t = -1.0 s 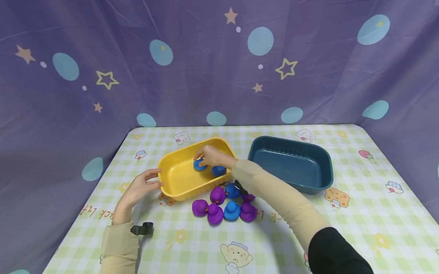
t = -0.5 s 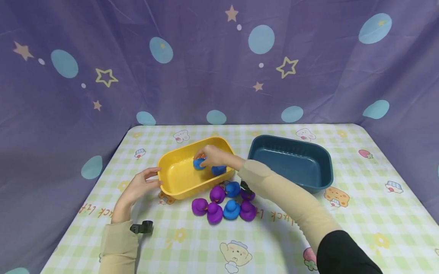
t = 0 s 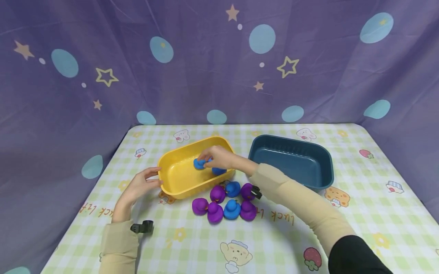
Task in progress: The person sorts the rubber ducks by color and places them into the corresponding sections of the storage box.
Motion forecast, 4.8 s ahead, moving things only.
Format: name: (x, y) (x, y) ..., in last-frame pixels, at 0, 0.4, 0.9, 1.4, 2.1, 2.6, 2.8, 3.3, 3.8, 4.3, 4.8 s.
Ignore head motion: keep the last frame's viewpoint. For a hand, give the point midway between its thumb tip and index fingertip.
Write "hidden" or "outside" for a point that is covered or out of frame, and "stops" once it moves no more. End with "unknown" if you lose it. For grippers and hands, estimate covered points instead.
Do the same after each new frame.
right hand: (196, 164) (200, 168) (207, 176) (216, 184) (222, 189) stops

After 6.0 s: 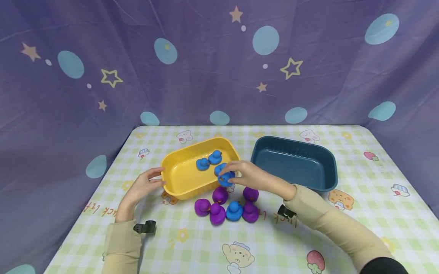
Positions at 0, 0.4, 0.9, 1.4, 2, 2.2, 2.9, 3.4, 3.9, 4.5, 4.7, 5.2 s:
blue rubber duck: (226, 179) (219, 174) (213, 170) (209, 171) (207, 174) stops
right hand: (219, 179) (212, 172) (205, 169) (201, 169) (198, 172) (198, 172) (199, 173) (198, 173) (198, 172) (205, 178) (209, 183) (215, 192)

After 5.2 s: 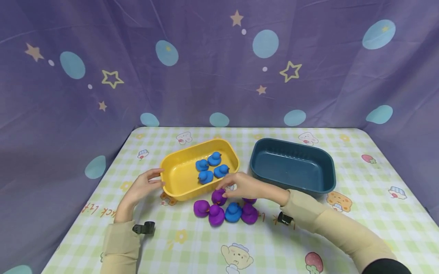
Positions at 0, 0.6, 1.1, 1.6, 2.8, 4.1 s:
blue rubber duck: (233, 213) (233, 213) (233, 213) (233, 213) (233, 213) (229, 202)
right hand: (215, 193) (220, 201) (224, 208) (225, 210) (226, 211) (222, 200)

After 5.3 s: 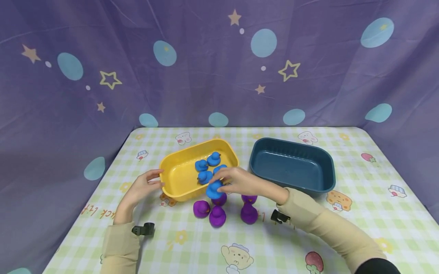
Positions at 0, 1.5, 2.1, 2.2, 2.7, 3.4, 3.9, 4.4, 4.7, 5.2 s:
blue rubber duck: (215, 190) (197, 177) (190, 172) (189, 172) (187, 173) (187, 175) (189, 177) stops
right hand: (209, 189) (190, 173) (184, 168) (183, 168) (181, 169) (181, 171) (182, 173) (182, 173) (183, 170) (189, 168)

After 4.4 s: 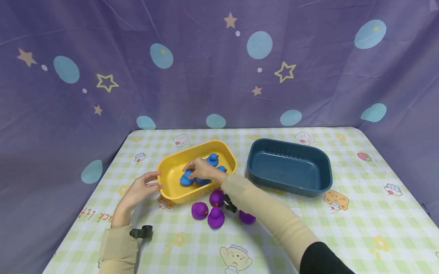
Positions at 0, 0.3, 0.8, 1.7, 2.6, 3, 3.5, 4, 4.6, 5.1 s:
left hand: (157, 179) (157, 178) (156, 179) (166, 174) (198, 200) (199, 209) (196, 209) (195, 209) (199, 209) (199, 210)
right hand: (180, 174) (181, 172) (187, 170) (230, 167) (294, 160) (317, 165) (326, 169) (324, 171) stops

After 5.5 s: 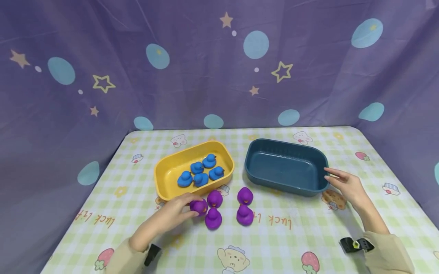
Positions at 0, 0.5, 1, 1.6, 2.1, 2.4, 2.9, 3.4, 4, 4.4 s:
purple rubber duck: (199, 206) (205, 195) (213, 184) (223, 172) (239, 164) (248, 161) (259, 156) (264, 155) stops
left hand: (196, 207) (202, 195) (210, 185) (221, 172) (236, 163) (246, 160) (257, 156) (262, 155) stops

